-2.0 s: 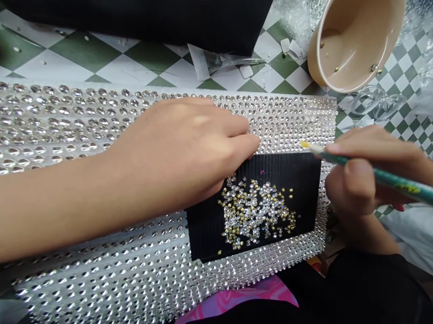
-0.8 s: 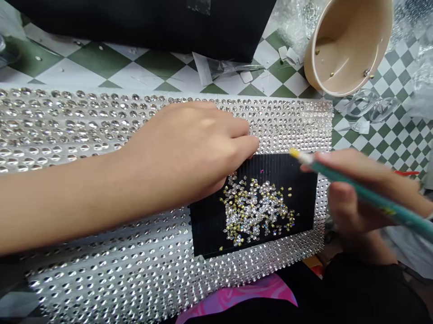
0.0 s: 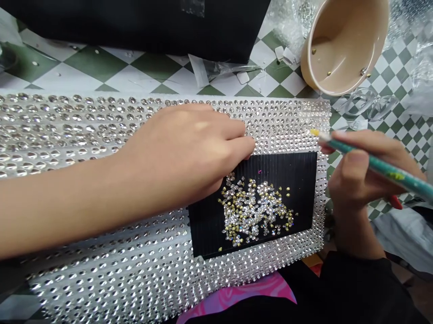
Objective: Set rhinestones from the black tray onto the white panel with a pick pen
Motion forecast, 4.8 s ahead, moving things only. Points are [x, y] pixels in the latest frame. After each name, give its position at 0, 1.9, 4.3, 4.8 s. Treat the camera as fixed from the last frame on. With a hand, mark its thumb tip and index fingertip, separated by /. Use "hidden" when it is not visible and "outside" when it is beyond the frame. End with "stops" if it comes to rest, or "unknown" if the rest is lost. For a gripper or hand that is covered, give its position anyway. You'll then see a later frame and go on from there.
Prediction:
green pick pen with yellow tip: hidden [366, 190] [367, 152] [364, 172]
left hand: [222, 146]/[227, 158] [229, 153]/[227, 156] [227, 149]/[228, 154] [223, 146]/[224, 153]

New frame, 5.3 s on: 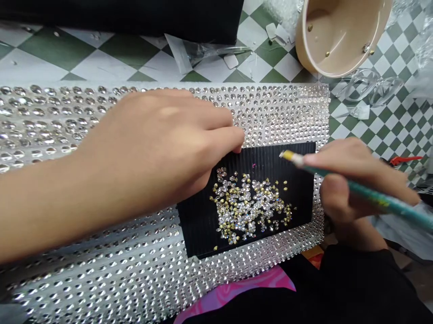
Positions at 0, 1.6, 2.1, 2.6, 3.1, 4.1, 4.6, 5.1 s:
green pick pen with yellow tip: [363, 192] [378, 137] [342, 221] [356, 191] [376, 128] [381, 127] [343, 225] [382, 154]
left hand: [211, 146]/[213, 150] [213, 141]/[221, 148] [214, 148]/[217, 150] [213, 146]/[217, 150] [214, 142]/[221, 149] [208, 159]/[226, 143] [213, 146]/[218, 147] [206, 149]/[215, 148]
right hand: [315, 163]/[296, 153] [294, 144]/[298, 110] [282, 196]/[261, 194] [303, 169]/[290, 156] [339, 113]/[331, 99] [344, 110]/[335, 97] [287, 202]/[269, 197] [328, 147]/[337, 115]

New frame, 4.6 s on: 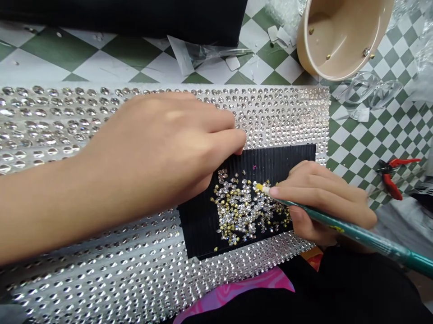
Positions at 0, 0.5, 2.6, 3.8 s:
green pick pen with yellow tip: [343, 228] [382, 158] [390, 161] [364, 131]
left hand: [215, 147]/[220, 148] [208, 150]/[217, 150] [220, 145]/[220, 152] [207, 159]/[231, 145]
right hand: [287, 204]/[271, 199] [329, 150]/[338, 119] [359, 135]/[361, 113] [329, 115]/[324, 94]

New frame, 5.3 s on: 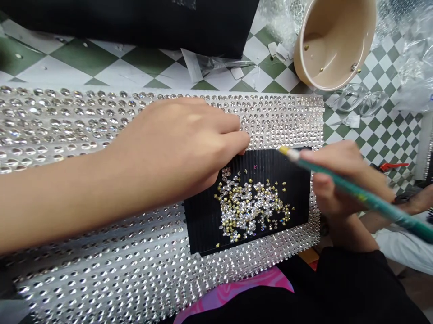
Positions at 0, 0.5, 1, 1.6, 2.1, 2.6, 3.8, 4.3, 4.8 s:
green pick pen with yellow tip: [359, 193] [357, 135] [356, 134] [356, 133] [359, 134] [355, 187] [357, 134] [353, 128] [336, 166]
left hand: [217, 147]/[223, 153] [217, 147]/[226, 153] [215, 147]/[224, 154] [216, 145]/[222, 153] [217, 143]/[224, 153] [217, 145]/[223, 153] [217, 136]/[225, 154] stops
right hand: [308, 173]/[298, 154] [328, 121]/[322, 104] [326, 121]/[323, 103] [325, 121]/[323, 103] [326, 120]/[322, 104] [304, 179]/[305, 143] [328, 117]/[332, 99] [320, 114]/[319, 99] unknown

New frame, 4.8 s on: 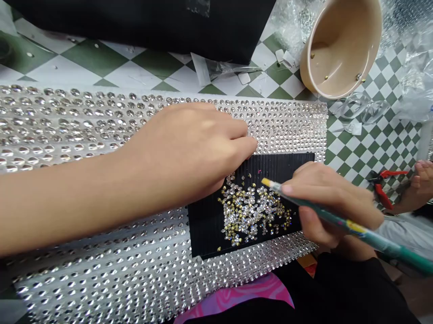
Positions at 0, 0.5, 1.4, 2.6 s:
green pick pen with yellow tip: [340, 174] [317, 224] [314, 221] [374, 161]

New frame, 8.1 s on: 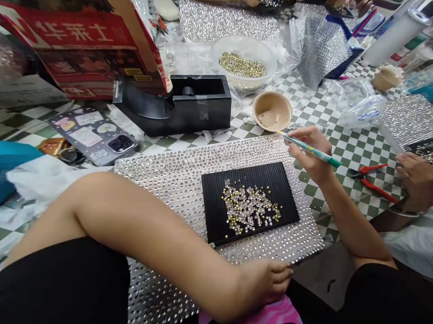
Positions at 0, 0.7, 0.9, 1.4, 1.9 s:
green pick pen with yellow tip: [309, 148] [298, 167] [296, 171] [295, 175] [293, 175]
left hand: [255, 283]/[280, 276] [261, 290]/[278, 277] [262, 292]/[279, 279] stops
right hand: [288, 143]/[288, 138] [270, 172]/[264, 173] [269, 176]/[263, 176] [268, 178]/[265, 185] [265, 179]/[261, 185]

